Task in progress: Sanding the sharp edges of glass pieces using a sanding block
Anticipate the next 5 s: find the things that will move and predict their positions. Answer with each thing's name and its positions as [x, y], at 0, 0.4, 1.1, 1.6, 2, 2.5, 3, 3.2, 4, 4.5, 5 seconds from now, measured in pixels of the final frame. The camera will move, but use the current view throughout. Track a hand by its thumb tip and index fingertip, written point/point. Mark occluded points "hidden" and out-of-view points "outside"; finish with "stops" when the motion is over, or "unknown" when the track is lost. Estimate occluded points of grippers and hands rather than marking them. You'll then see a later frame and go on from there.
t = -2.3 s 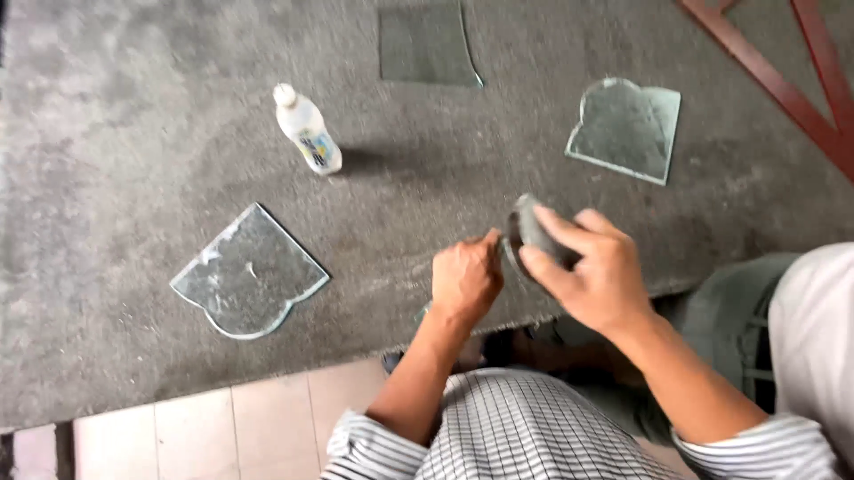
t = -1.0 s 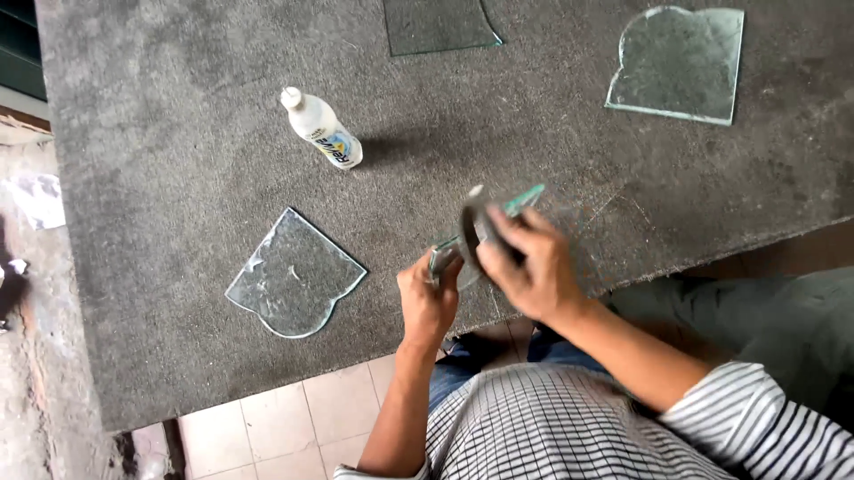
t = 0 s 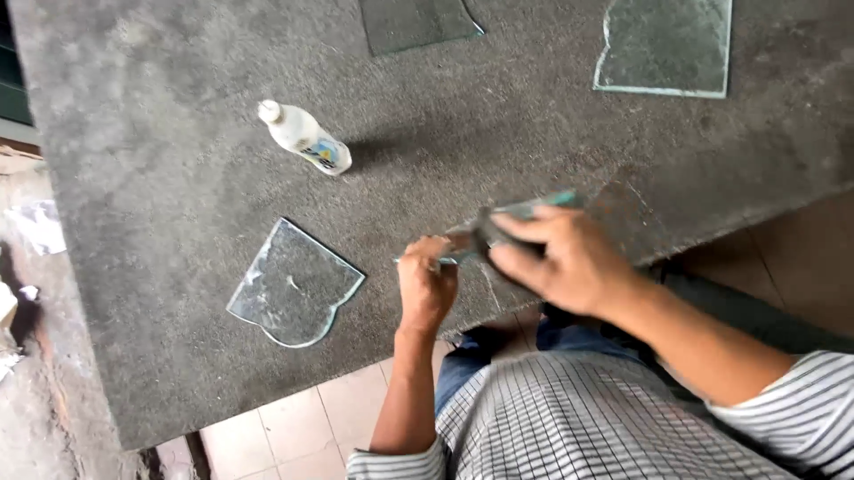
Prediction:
large scalloped glass piece: [483, 231] [451, 218] [445, 218] [448, 218] [456, 211] [467, 204] [467, 206] [465, 207] [463, 211] [467, 212] [426, 259]
half-round sanding stone: [504, 248] [668, 193] [578, 220] [503, 153] [597, 191] [515, 223] [469, 220] [478, 216] [496, 206] [541, 169] [564, 273]
left hand: [456, 251]/[462, 252] [423, 255]/[420, 258] [453, 214]/[447, 194] [451, 213]/[443, 204] [449, 202]/[428, 197] [464, 200]/[456, 198] [455, 214]/[450, 222] [450, 208]/[451, 213] [453, 199]/[449, 191] [448, 209]/[448, 203] [388, 254]/[396, 237]
right hand: [500, 248]/[501, 216] [667, 171]/[681, 192] [570, 208]/[562, 200] [492, 155]/[505, 144] [602, 158]/[593, 191] [536, 224]/[506, 186] [479, 225]/[459, 186] [490, 212]/[466, 180] [521, 174]/[493, 220] [556, 133]/[537, 180] [581, 255]/[572, 262]

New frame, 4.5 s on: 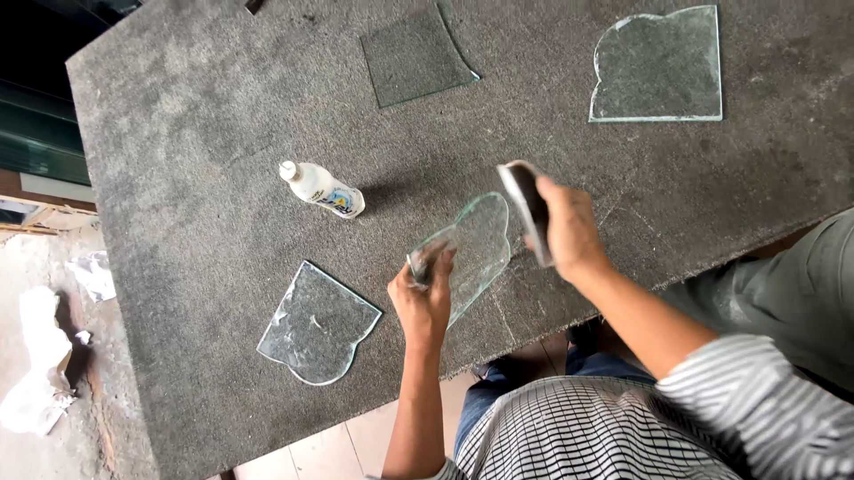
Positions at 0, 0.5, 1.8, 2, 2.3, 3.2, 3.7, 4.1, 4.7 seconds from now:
large scalloped glass piece: [464, 253] [434, 297] [477, 243] [485, 236] [475, 250] [487, 240] [500, 232] [494, 221] [476, 237]
half-round sanding stone: [527, 212] [566, 305] [521, 205] [544, 203] [517, 221] [531, 215] [604, 236] [561, 222] [498, 235]
left hand: [447, 252]/[447, 246] [397, 294]/[405, 277] [461, 250]/[450, 250] [461, 248]/[451, 250] [461, 242]/[448, 247] [483, 237]/[467, 233] [508, 223]/[498, 200] [471, 229]/[451, 210] [460, 255]/[451, 256]
right hand: [538, 180]/[525, 222] [582, 286]/[574, 294] [516, 228]/[529, 185] [531, 216]/[544, 186] [520, 220]/[538, 189] [527, 205]/[524, 210] [618, 204]/[605, 236] [566, 228]/[561, 199] [497, 240]/[497, 205]

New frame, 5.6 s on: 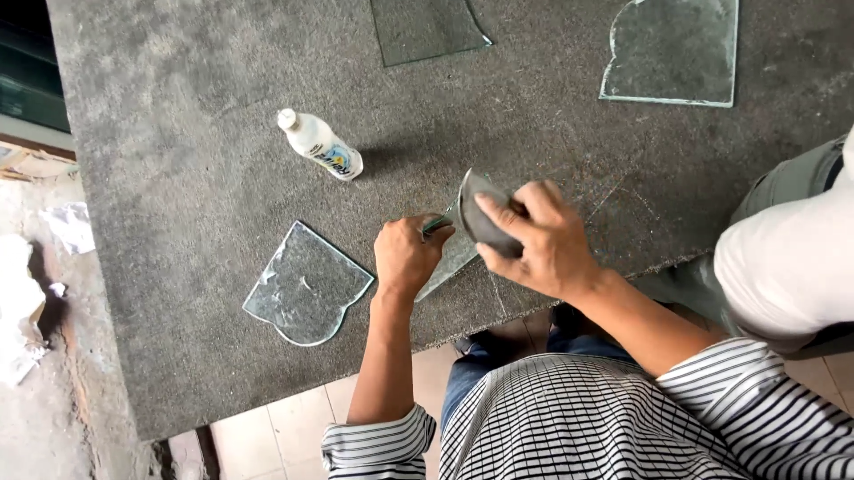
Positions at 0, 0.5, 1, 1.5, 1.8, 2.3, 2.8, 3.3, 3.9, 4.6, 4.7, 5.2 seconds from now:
large scalloped glass piece: [452, 247] [456, 244] [461, 242] [480, 213] [478, 217] [480, 216] [467, 224] [481, 264] [454, 245] [455, 243] [470, 246] [502, 228]
half-round sanding stone: [488, 216] [461, 230] [480, 195] [568, 195] [522, 200] [534, 204] [588, 218] [612, 262] [616, 270] [617, 272] [622, 274] [633, 244]
left hand: [452, 229]/[446, 224] [444, 239]/[439, 237] [445, 243]/[437, 237] [470, 222]/[466, 215] [463, 224]/[460, 220] [463, 228]/[457, 225] [452, 235]/[442, 232] [446, 289]/[422, 285] [415, 256]/[417, 244] [432, 209]/[432, 214] [456, 199]/[450, 202] [486, 184]/[466, 152]
right hand: [480, 249]/[480, 198] [467, 252]/[464, 208] [478, 216]/[483, 177] [569, 198]/[576, 162] [518, 210]/[528, 172] [525, 197]/[531, 177] [585, 193]/[583, 213] [615, 223]/[612, 244] [623, 240]/[618, 264] [610, 257]/[623, 245] [617, 261]/[631, 245] [624, 231]/[635, 219]

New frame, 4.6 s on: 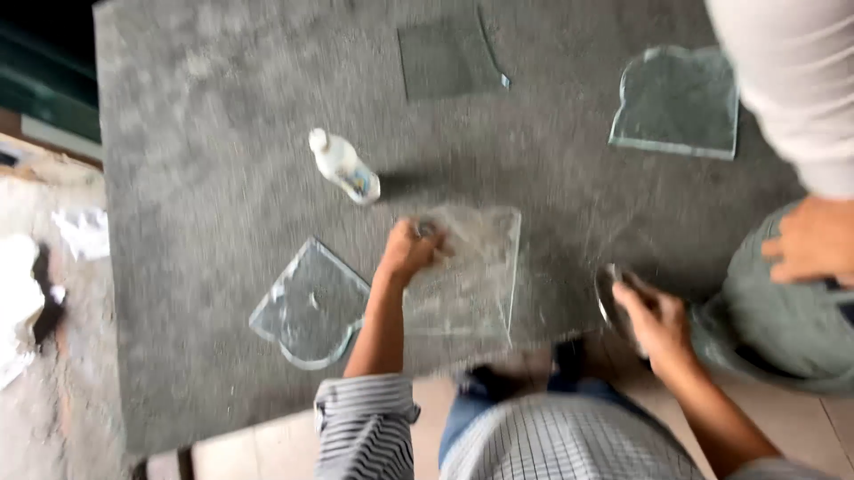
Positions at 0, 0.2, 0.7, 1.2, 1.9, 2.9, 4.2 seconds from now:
large scalloped glass piece: [462, 272] [476, 276] [509, 260] [488, 254] [488, 254] [482, 263] [483, 241]
half-round sanding stone: [623, 307] [628, 309] [637, 282] [625, 270] [605, 249] [599, 239] [621, 254]
plastic drink bottle: [346, 167] [346, 167] [346, 167] [346, 167] [346, 167] [342, 121] [349, 120]
small scalloped glass piece: [310, 304] [310, 304] [310, 304] [310, 304] [310, 304] [310, 304] [320, 290]
left hand: [445, 236]/[445, 241] [468, 228]/[462, 230] [498, 215]/[481, 184] [302, 414]/[306, 442] [256, 389]/[241, 428] [358, 122]/[322, 111] [273, 314]/[283, 338]
right hand: [616, 292]/[628, 281] [622, 297]/[636, 283] [628, 269]/[639, 258] [608, 249]/[603, 231] [586, 306]/[611, 267] [486, 307]/[486, 325] [616, 277]/[640, 267]

